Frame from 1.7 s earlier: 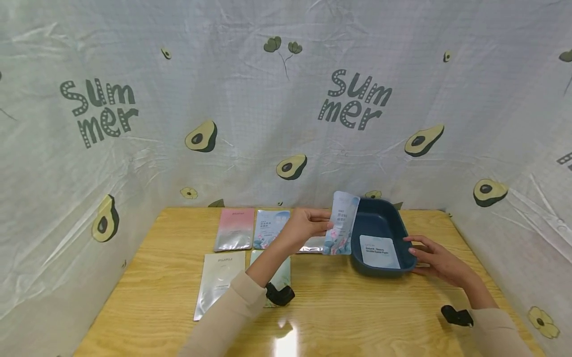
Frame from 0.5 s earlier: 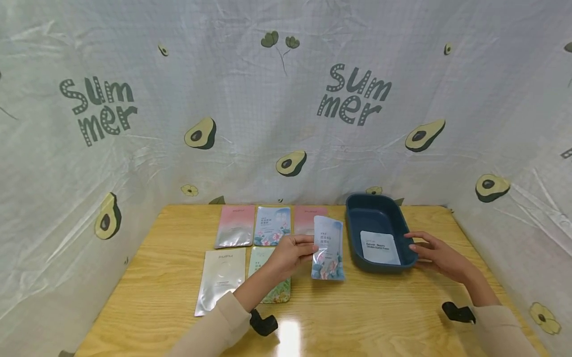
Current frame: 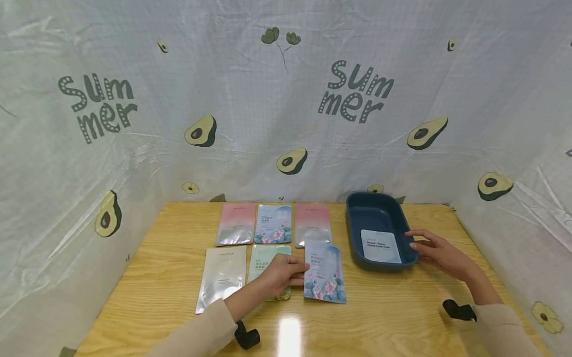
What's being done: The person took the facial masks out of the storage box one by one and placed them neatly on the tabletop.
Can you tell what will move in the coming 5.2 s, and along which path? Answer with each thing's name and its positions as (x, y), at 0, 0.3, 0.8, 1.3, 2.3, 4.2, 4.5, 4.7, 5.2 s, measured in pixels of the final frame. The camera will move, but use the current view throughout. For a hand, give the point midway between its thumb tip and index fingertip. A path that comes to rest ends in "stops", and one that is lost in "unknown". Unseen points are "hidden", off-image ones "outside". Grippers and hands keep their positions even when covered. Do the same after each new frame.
blue floral facial mask packet: (324, 272) (322, 280) (319, 273) (316, 268) (309, 262) stops
left hand: (304, 265) (302, 276) (298, 273) (295, 268) (295, 251) (376, 228) unknown

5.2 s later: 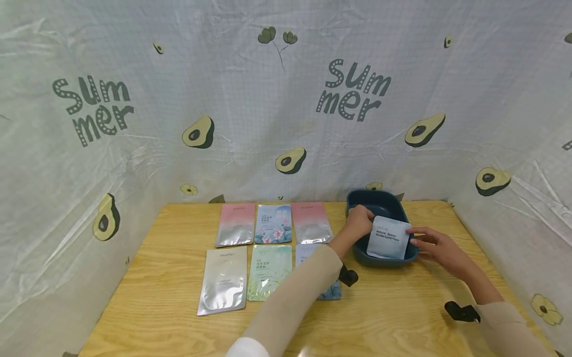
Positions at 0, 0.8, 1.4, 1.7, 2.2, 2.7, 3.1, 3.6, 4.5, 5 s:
small pale blue facial mask packet: (389, 239) (391, 240) (392, 240) (390, 237) (389, 235) (376, 227) (352, 229) (319, 237) (297, 246) (288, 252)

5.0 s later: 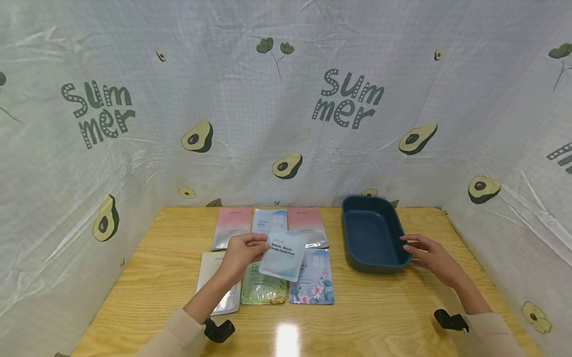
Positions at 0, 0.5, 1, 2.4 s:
small pale blue facial mask packet: (282, 255) (268, 262) (252, 284) hidden
left hand: (265, 241) (248, 249) (233, 271) unknown

